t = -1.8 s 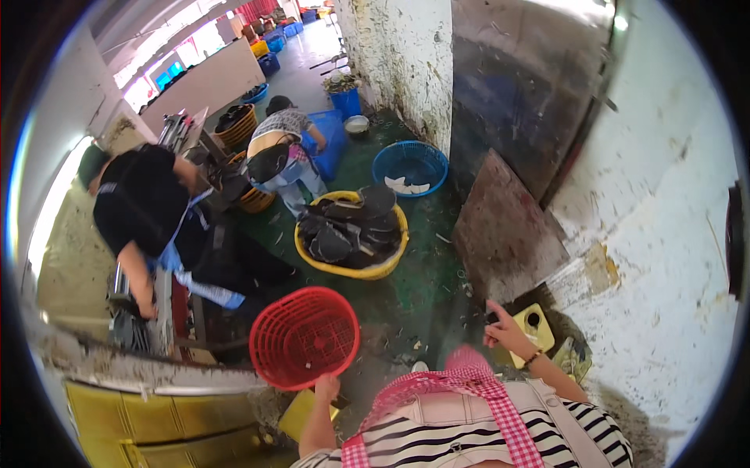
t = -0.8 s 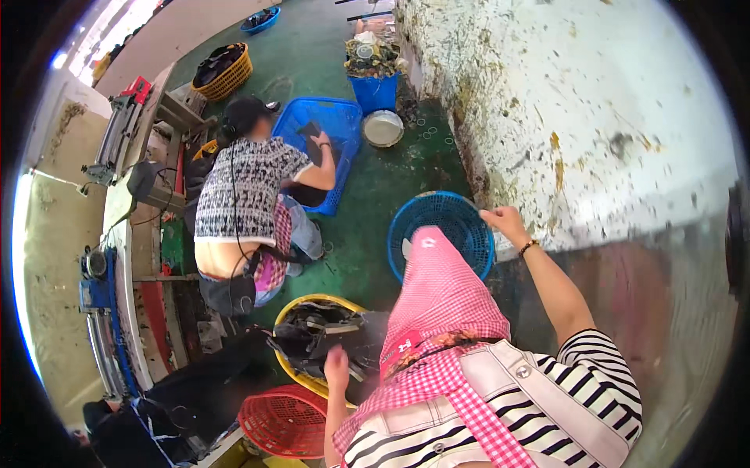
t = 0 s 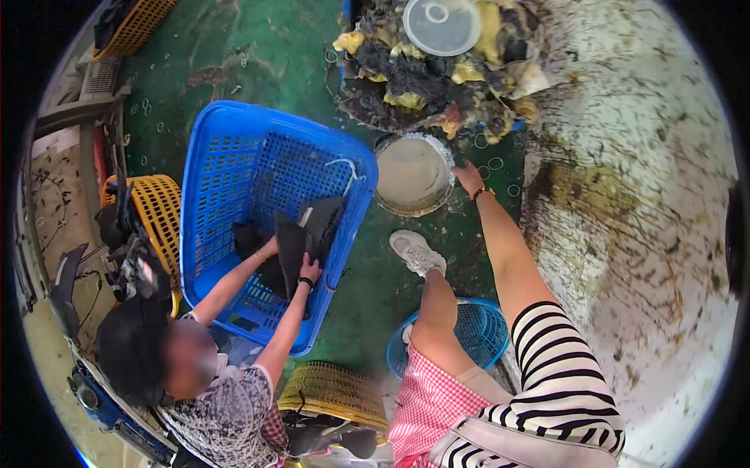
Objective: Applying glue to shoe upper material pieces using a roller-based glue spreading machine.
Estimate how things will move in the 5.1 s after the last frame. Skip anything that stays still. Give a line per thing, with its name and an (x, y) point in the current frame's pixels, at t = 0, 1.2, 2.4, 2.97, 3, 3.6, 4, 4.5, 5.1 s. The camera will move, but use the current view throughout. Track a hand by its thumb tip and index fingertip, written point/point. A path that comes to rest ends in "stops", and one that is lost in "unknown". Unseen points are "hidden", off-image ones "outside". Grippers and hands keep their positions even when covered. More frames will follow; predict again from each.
round glue-crusted bucket: (414, 174) (654, 202) hidden hidden hidden outside outside outside outside
left hand: (324, 262)/(317, 259) (303, 405)/(309, 394) unknown
right hand: (452, 174)/(460, 175) (676, 293)/(672, 291) unknown

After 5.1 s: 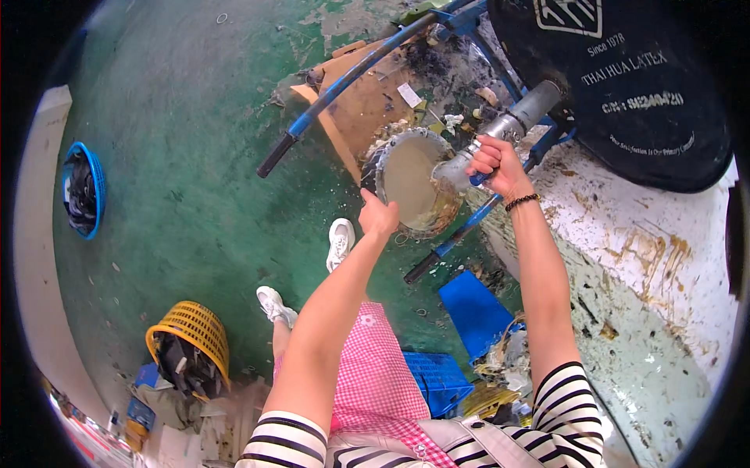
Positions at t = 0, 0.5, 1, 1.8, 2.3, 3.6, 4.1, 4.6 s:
round glue-crusted bucket: (415, 181) (407, 175) (400, 165) (387, 156) (375, 152) (396, 162) stops
blue valve lever: (483, 174) (484, 158) (484, 158) (484, 158) (484, 158) (484, 158) (484, 158) (477, 164)
left hand: (393, 204)/(361, 192) (387, 195)/(352, 181) (367, 176)/(360, 169) (351, 165)/(350, 168) (342, 157)/(340, 161) (367, 163)/(357, 149) stops
right hand: (482, 136)/(504, 156) (480, 208)/(483, 210) (423, 250)/(423, 258) (419, 243)/(417, 252) (409, 247)/(407, 250) (498, 168)/(471, 158) (482, 177)/(468, 180) (489, 158)/(465, 152)

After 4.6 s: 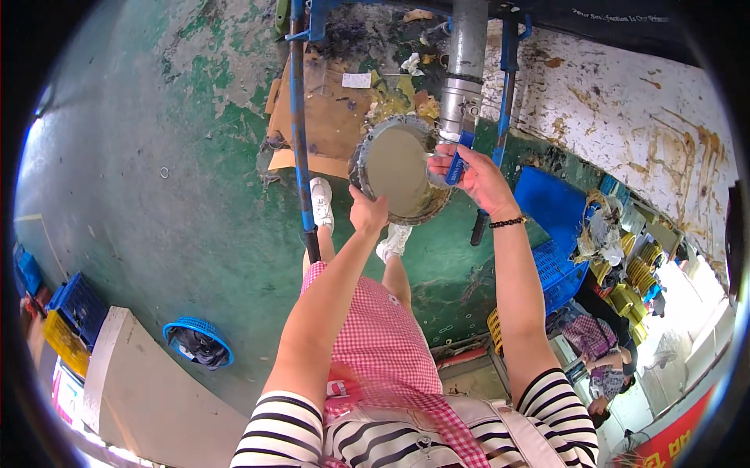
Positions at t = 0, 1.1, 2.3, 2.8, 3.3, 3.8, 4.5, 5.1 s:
round glue-crusted bucket: (402, 170) (405, 166) (418, 192) (418, 203) (399, 174) (389, 160) (356, 209) (608, 281)
blue valve lever: (458, 159) (455, 169) (401, 123) (381, 121) (356, 104) (336, 59) hidden hidden
left hand: (381, 197)/(354, 188) (387, 191)/(358, 181) (381, 181)/(369, 171) (354, 183)/(364, 182) (336, 182)/(346, 185) (359, 178)/(355, 173) (348, 234)/(341, 221) (585, 318)/(576, 310)
right hand: (464, 146)/(441, 150) (458, 129)/(462, 159) (435, 96)/(419, 101) (447, 88)/(431, 112) (421, 70)/(402, 89) (417, 302)/(418, 293) (428, 383)/(426, 387) (537, 336)/(534, 336)

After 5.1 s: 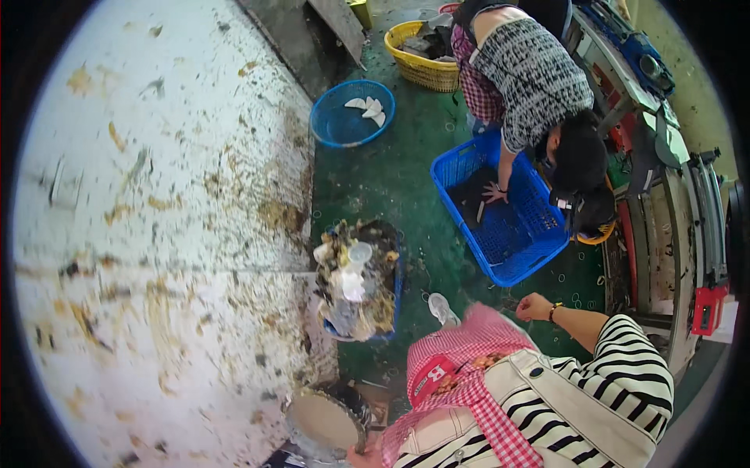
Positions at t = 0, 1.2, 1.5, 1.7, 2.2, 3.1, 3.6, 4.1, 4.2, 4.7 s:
round glue-crusted bucket: (327, 422) (291, 35) outside outside outside outside outside outside outside outside
left hand: (359, 444)/(362, 441) (283, 50)/(282, 51) (300, 2)/(301, 3) outside outside outside outside outside outside outside
right hand: (519, 314)/(521, 315) (456, 96)/(457, 97) (436, 25)/(437, 28) outside/(431, 0) (443, 17)/(446, 18) outside outside outside outside outside

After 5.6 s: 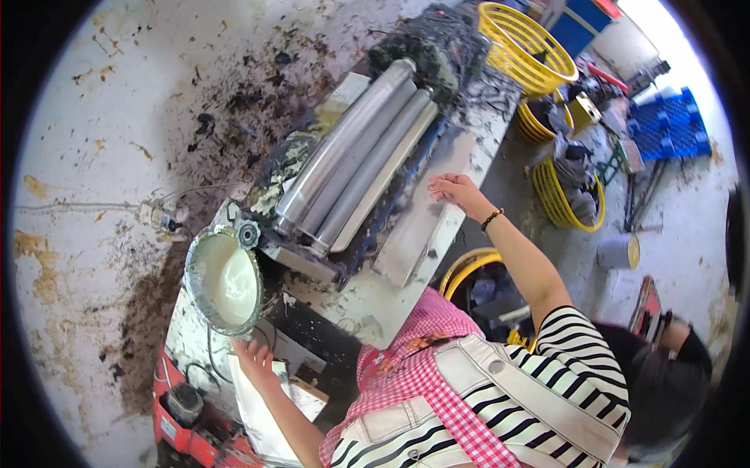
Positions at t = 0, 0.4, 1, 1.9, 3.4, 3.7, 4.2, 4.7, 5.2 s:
rectangular metal glue tray: (386, 178) (384, 179) (395, 180) (426, 200) (343, 405) (248, 413) (206, 390) (203, 375) (207, 373)
left hand: (239, 342)/(251, 337) (359, 235)/(361, 228) (363, 239)/(361, 236) (397, 264)/(394, 257) (300, 425)/(301, 411) (238, 451)/(237, 441) (221, 441)/(220, 433) (224, 428)/(221, 419) (228, 428)/(225, 419)
right hand: (437, 181)/(432, 180) (415, 137)/(409, 141) (428, 149)/(422, 151) (479, 193)/(474, 192) (446, 373)/(439, 360) (313, 405)/(306, 390) (239, 359)/(235, 355) (234, 334)/(233, 336) (240, 331)/(239, 332)

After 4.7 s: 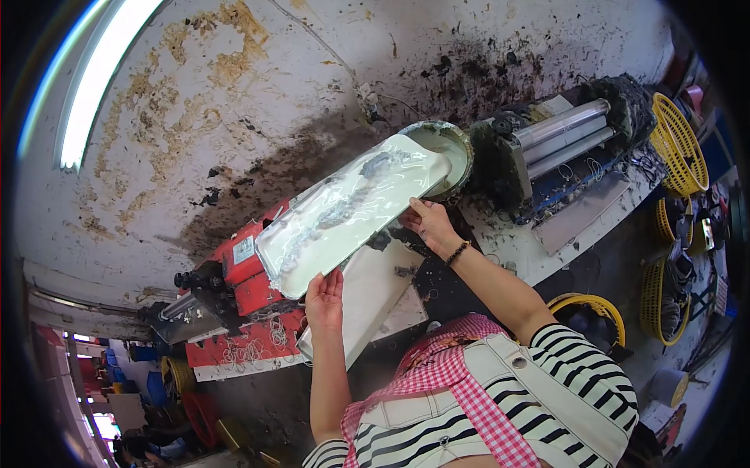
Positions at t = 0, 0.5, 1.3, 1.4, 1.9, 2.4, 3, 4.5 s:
rectangular metal glue tray: (349, 215) (357, 215) (355, 213) (359, 206) (366, 212) (371, 220) (395, 221) (379, 229)
black-handled scissors: (645, 165) (645, 165) (645, 165) (645, 165) (645, 165) hidden hidden (525, 163)
left hand: (319, 275)/(320, 268) (327, 275)/(328, 268) (325, 281)/(330, 271) (321, 280)/(328, 272) (338, 270)/(344, 259) (347, 299)/(351, 286) (389, 305)/(381, 296) (366, 295)/(365, 283)
right hand: (412, 200)/(407, 203) (419, 200)/(415, 202) (410, 208)/(408, 211) (405, 209)/(403, 211) (502, 232)/(495, 230) (633, 191)/(635, 188) (640, 174)/(637, 166) (534, 194)/(532, 180)

